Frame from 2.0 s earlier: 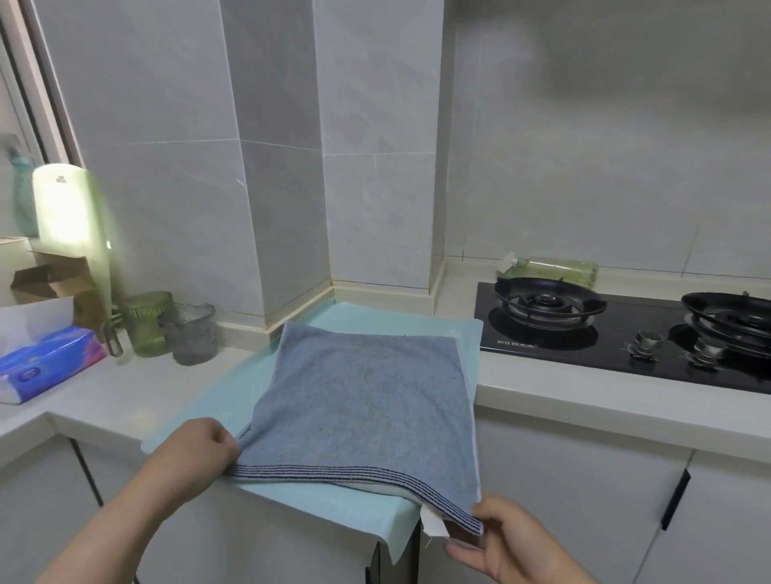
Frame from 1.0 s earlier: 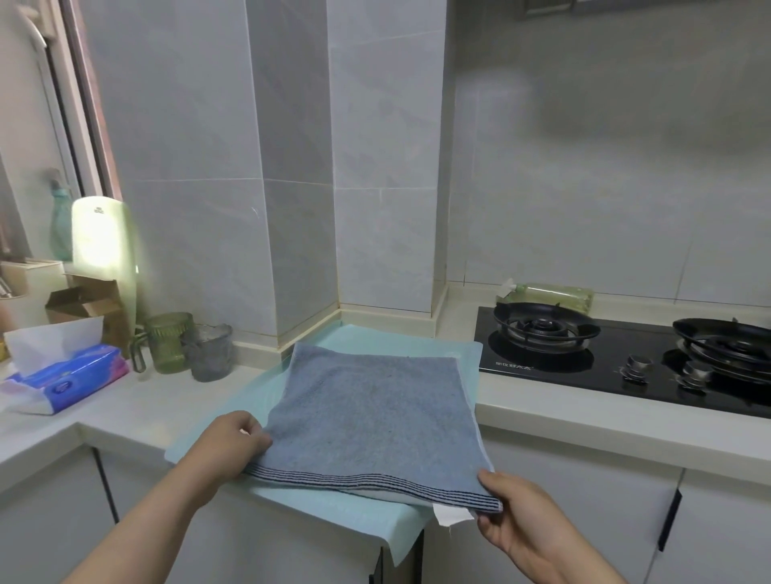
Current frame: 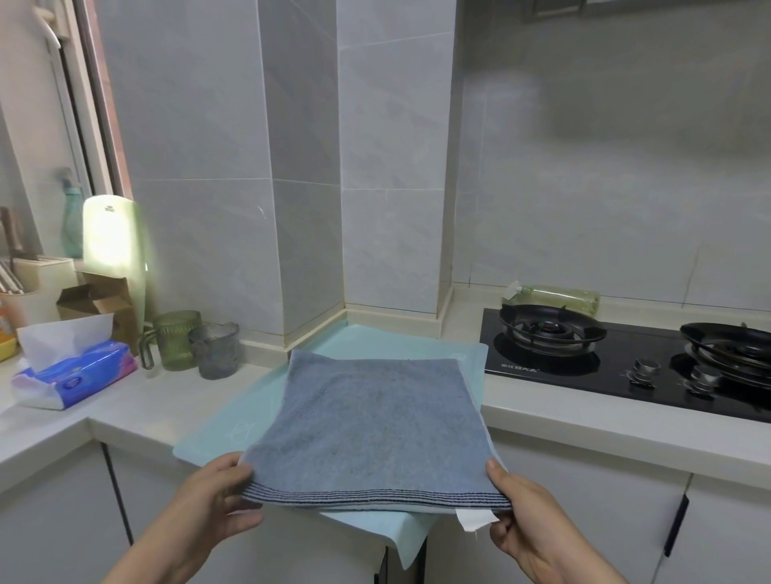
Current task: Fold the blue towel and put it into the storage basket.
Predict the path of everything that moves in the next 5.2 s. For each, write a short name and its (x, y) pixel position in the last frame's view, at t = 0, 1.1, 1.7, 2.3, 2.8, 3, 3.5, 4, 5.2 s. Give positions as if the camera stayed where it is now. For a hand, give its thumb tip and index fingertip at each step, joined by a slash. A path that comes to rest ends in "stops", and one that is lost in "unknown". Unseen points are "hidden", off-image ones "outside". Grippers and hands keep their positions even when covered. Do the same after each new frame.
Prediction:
blue towel: (376, 434) (373, 412) (365, 411) (369, 434) (366, 420) (367, 421) (365, 416) (369, 415) (362, 432)
left hand: (257, 469)/(265, 467) (237, 436)/(257, 426) (238, 414)/(254, 415) (266, 397)/(269, 420) (279, 375)/(275, 395) (282, 376)/(273, 397) (246, 419)/(246, 425) (263, 428)/(265, 426) (273, 386)/(266, 395)
right hand: (482, 460)/(476, 478) (494, 428)/(493, 415) (484, 405)/(474, 400) (463, 384)/(462, 399) (445, 371)/(456, 384) (442, 369)/(454, 386) (473, 410)/(472, 412) (475, 421)/(472, 415) (442, 381)/(446, 389)

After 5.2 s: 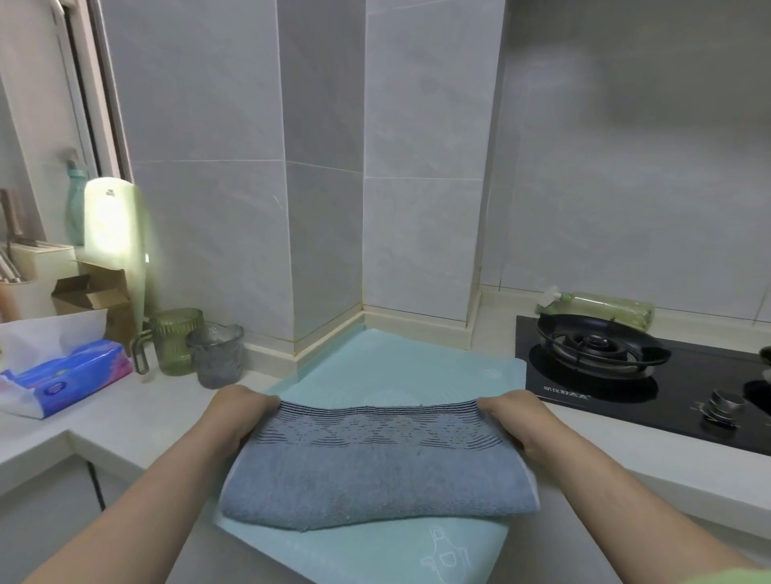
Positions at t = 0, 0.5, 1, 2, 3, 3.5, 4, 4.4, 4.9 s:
blue towel: (379, 465) (377, 463) (375, 465) (377, 433) (379, 428) (375, 429) (406, 427) (383, 431) (352, 431)
left hand: (278, 405)/(269, 415) (267, 403)/(269, 415) (280, 398)/(270, 411) (361, 447)/(355, 410) (362, 455)/(380, 423) (384, 433)/(373, 413) (421, 430)/(405, 403) (314, 367)/(346, 383) (314, 391)/(316, 399)
right hand: (477, 409)/(482, 418) (471, 391)/(487, 404) (461, 393)/(475, 404) (475, 398)/(492, 417) (500, 438)/(491, 447) (476, 418)/(467, 414) (505, 405)/(479, 377) (388, 363)/(372, 340) (381, 389)/(373, 380)

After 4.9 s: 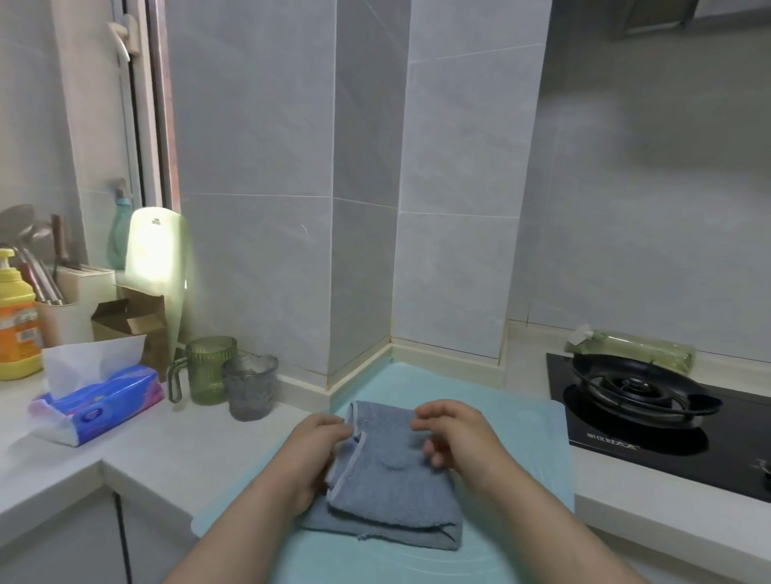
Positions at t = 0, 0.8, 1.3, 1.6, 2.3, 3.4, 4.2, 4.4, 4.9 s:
blue towel: (393, 476) (383, 474) (377, 473) (381, 473) (362, 470) (360, 470) (404, 438) (409, 431) (407, 430)
left hand: (354, 431)/(356, 439) (351, 442)/(345, 445) (339, 423)/(335, 433) (373, 443)/(351, 446) (315, 424)/(311, 431) (324, 435)/(317, 432) (371, 408)/(372, 380) (379, 399)/(379, 379) (385, 404)/(378, 388)
right hand: (425, 432)/(416, 421) (413, 464)/(409, 438) (403, 477)/(402, 444) (402, 470)/(404, 431) (400, 472)/(399, 433) (404, 419)/(410, 436) (401, 384)/(385, 373) (411, 374)/(407, 357) (443, 447)/(440, 421)

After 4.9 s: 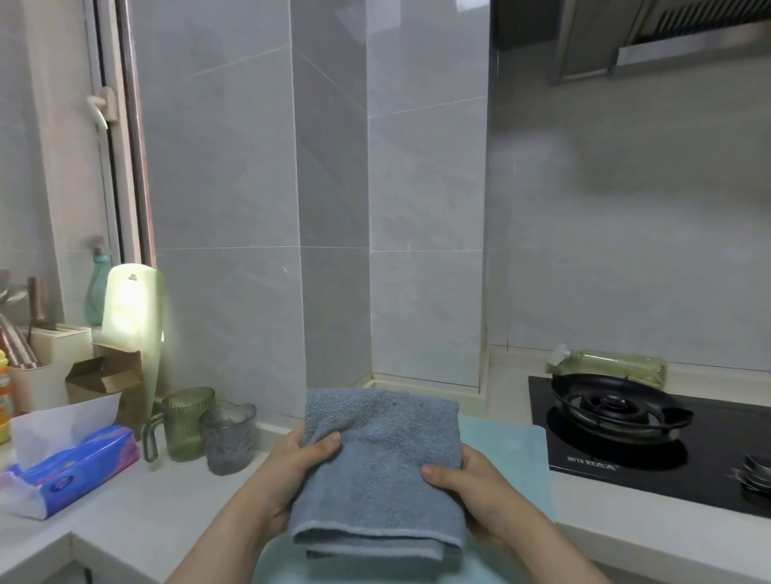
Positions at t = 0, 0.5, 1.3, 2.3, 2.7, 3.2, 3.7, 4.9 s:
blue towel: (381, 472) (395, 497) (398, 528) (406, 552) (409, 550) (409, 551) (407, 571) (419, 462)
left hand: (355, 448)/(352, 430) (361, 513)/(356, 460) (337, 528)/(363, 509) (318, 551)/(337, 555) (401, 521)/(378, 472) (388, 528)/(360, 470) outside/(345, 522) (378, 470)/(375, 458)
right hand: (414, 486)/(415, 459) (433, 497)/(425, 469) (459, 532)/(439, 505) (495, 542)/(468, 546) (431, 492)/(433, 494) (427, 522)/(460, 487) outside/(468, 529) (468, 471)/(467, 452)

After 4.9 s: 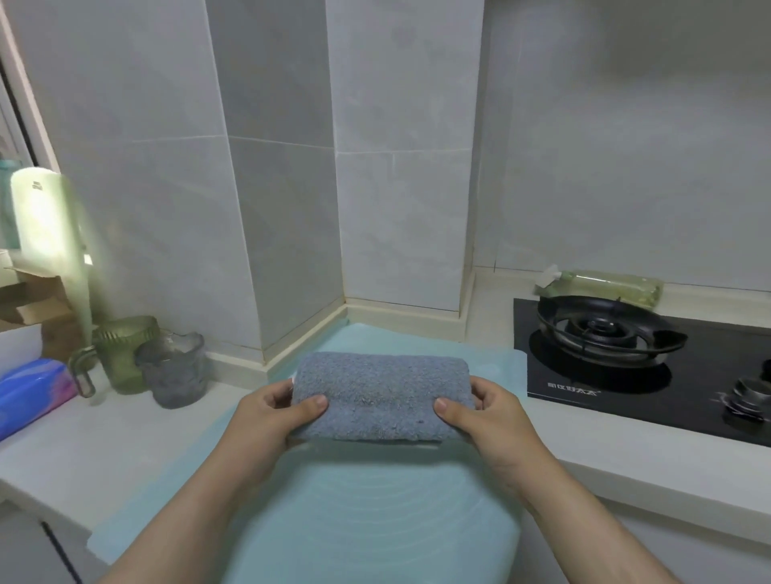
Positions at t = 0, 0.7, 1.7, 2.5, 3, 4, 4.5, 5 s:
blue towel: (381, 397) (388, 288) (643, 182) outside outside outside outside outside
left hand: (330, 410)/(331, 393) (327, 295)/(329, 291) (558, 186)/(549, 187) outside outside outside outside outside
right hand: (437, 406)/(437, 385) (444, 296)/(443, 285) (729, 185)/(710, 180) outside outside outside outside outside

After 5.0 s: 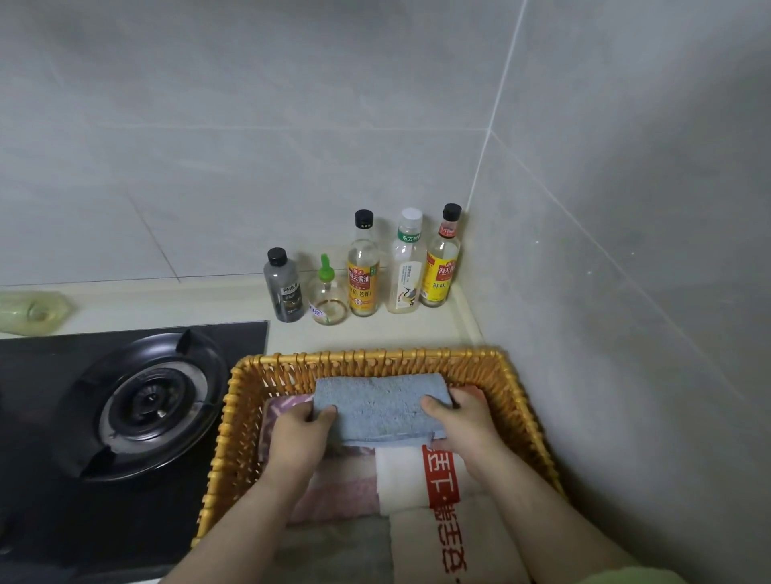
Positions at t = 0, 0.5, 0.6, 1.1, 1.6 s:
left hand: (328, 405)/(331, 408) (330, 402)/(329, 409) (327, 398)/(318, 393) (353, 440)/(346, 384) (350, 435)/(346, 383)
right hand: (422, 400)/(423, 395) (416, 394)/(418, 402) (420, 389)/(426, 397) (420, 440)/(415, 385) (413, 431)/(410, 384)

